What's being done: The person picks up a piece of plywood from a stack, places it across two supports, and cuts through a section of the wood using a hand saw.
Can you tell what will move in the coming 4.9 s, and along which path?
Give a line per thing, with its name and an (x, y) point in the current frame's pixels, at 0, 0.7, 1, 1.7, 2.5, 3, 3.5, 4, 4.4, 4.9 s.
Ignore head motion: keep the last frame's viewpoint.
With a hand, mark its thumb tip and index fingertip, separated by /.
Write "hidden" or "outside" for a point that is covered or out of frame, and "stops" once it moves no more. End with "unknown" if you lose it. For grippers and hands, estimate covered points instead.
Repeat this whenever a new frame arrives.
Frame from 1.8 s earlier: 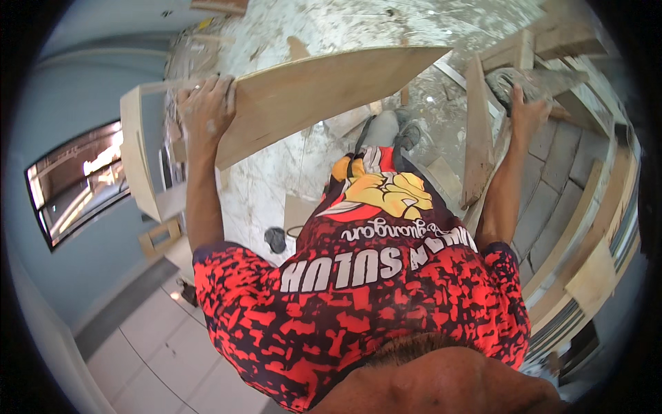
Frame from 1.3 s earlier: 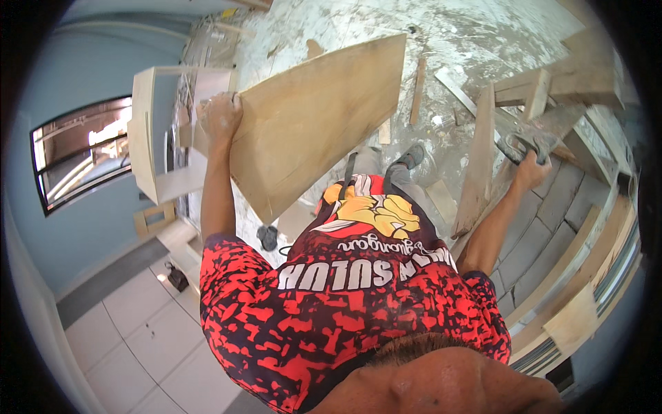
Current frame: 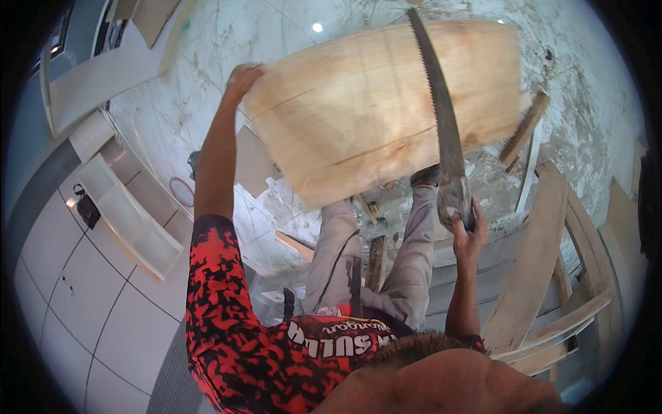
large plywood sheet: (383, 103) (443, 109) (455, 119) (460, 124) (467, 135) (466, 134) (459, 140) stops
hand saw: (445, 124) (393, 107) (403, 110) (406, 130) (431, 142) (424, 147) (418, 153) (413, 148) (413, 160) (403, 141)
left hand: (261, 73)/(264, 70) (340, 46)/(338, 45) (367, 59)/(367, 56) (365, 64)/(360, 55) (392, 59)/(385, 56) (386, 63)/(375, 59) (378, 68)/(368, 56) (374, 69)/(366, 62) (371, 77)/(367, 76) (373, 80)/(367, 81)
right hand: (458, 216)/(475, 200) (417, 158)/(427, 140) (415, 160)/(428, 145) (417, 176)/(427, 160) (436, 189)/(447, 177) (432, 194)/(442, 180) (425, 201)/(435, 186) (419, 192)/(428, 177) (418, 198)/(426, 184) (410, 181)/(418, 167)

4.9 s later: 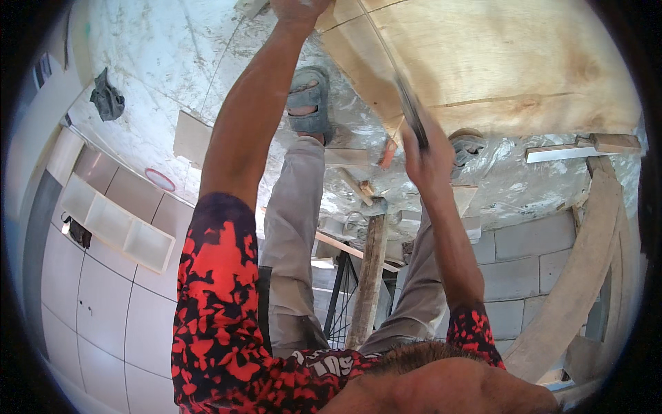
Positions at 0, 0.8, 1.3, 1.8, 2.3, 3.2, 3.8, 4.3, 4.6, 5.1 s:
hand saw: (389, 57) (376, 36) (371, 25) (406, 86) (404, 80) (384, 57) (394, 77) (379, 45) (382, 50) (388, 65)
right hand: (408, 126)/(420, 102) (402, 117)/(413, 89) (398, 111)/(408, 84) (418, 147)/(429, 126) (421, 151)/(429, 130) (408, 132)/(419, 110) (415, 157)/(424, 137) (406, 129)/(417, 107) (406, 125)/(418, 104) (414, 151)/(423, 131)

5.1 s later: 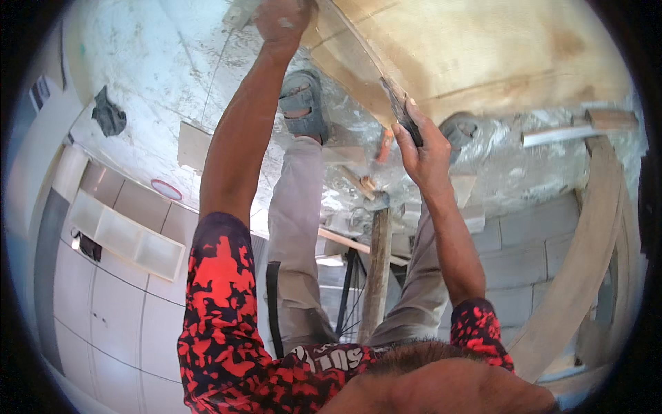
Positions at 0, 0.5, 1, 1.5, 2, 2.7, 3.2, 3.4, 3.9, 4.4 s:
large plywood sheet: (471, 48) (474, 46) (471, 45) (465, 53) (461, 56) (449, 50) (452, 55) (449, 50) (550, 97) (577, 333)
hand saw: (372, 60) (384, 78) (392, 91) (402, 91) (450, 91) (403, 98) (574, 184) (568, 169) (581, 197) (581, 197)
small square plywood offcut: hidden hidden hidden hidden (297, 31) (295, 37) (224, 56) stops
left hand: outside outside outside outside outside (284, 19)/(269, 12) (346, 56)/(332, 43) (349, 52)/(338, 47) (359, 87)/(345, 75) (389, 391)/(390, 352)
right hand: (406, 141)/(413, 120) (412, 157)/(421, 138) (418, 165)/(426, 141) (420, 184)/(429, 168) (393, 141)/(400, 117) (412, 184)/(423, 165) (513, 203)/(523, 202) (521, 167)/(530, 170) (461, 187)/(463, 181) (471, 346)/(472, 318)

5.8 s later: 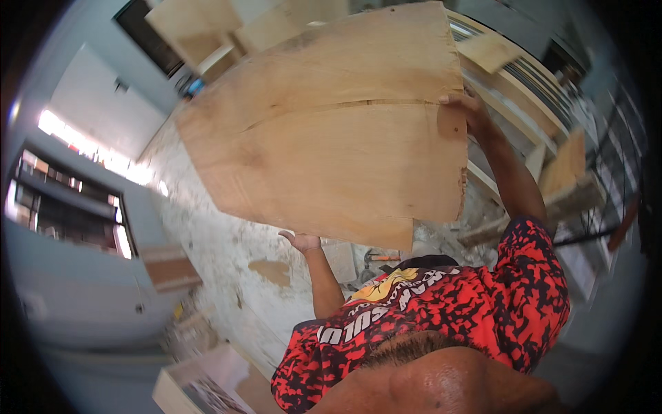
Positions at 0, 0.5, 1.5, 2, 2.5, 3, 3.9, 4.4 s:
large plywood sheet: (336, 129) (386, 60) (443, 71) (469, 101) (463, 118) (448, 117) (465, 134) (463, 140)
left hand: (280, 231)/(290, 210) (314, 128)/(324, 108) (446, 117)/(450, 111) (432, 128)/(440, 127) (428, 143)/(434, 141) (419, 165)/(423, 161) (422, 162)/(428, 160) (415, 168)/(421, 168)
right hand: (451, 104)/(444, 88) (592, 121)/(604, 113) (512, 214)/(510, 212) (503, 221)/(505, 218) (501, 228)/(500, 225) (501, 244)/(500, 238) (493, 240)/(496, 237) (489, 243)/(491, 240)

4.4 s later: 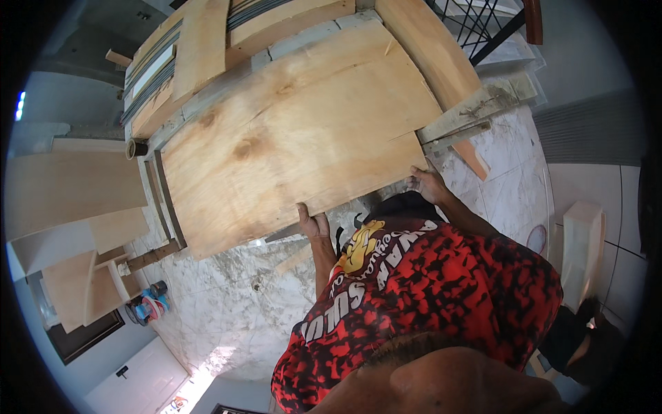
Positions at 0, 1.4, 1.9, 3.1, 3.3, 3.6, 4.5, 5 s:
large plywood sheet: (295, 135) (300, 143) (290, 139) (283, 146) (290, 144) (294, 138) (309, 113) (312, 108)
left hand: (298, 204)/(301, 192) (246, 247)/(255, 243) (239, 240)/(253, 242) (248, 237)/(264, 253) (249, 237)/(260, 254) (250, 236)/(262, 253) (374, 31)/(371, 26) (377, 33)/(374, 31)
right hand: (414, 168)/(413, 160) (437, 161)/(431, 178) (434, 158)/(433, 177) (436, 163)/(440, 154) (439, 163)/(440, 166) (444, 160)/(437, 166) (439, 172)/(432, 183) (437, 171)/(435, 181)

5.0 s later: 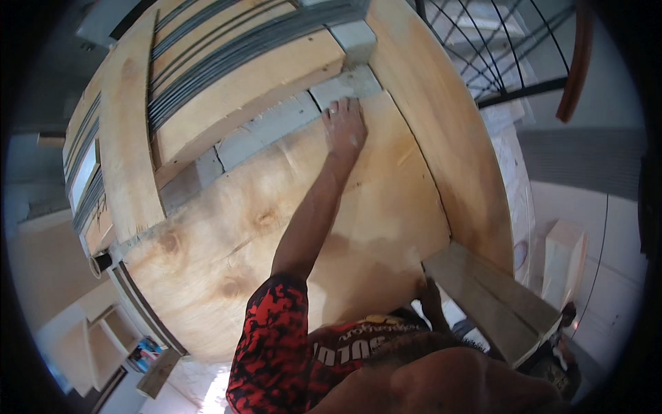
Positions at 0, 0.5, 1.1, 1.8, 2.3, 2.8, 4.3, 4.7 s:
large plywood sheet: (284, 233) (327, 229) (322, 228) (294, 251) (286, 254) (277, 256) (257, 270) (250, 282)
left hand: (359, 110)/(354, 104) (354, 100)/(347, 97) (354, 98)/(345, 94) (400, 191)/(397, 164) (407, 198)/(401, 169) (389, 233)/(383, 204) (223, 330)/(224, 335) (227, 344)/(224, 350)
right hand: (424, 281)/(421, 282) (422, 281)/(414, 284) (422, 282)/(418, 280) (417, 273)/(419, 263) (418, 271)/(414, 265) (423, 269)/(429, 268) (390, 174)/(399, 146) (233, 220)/(218, 205)

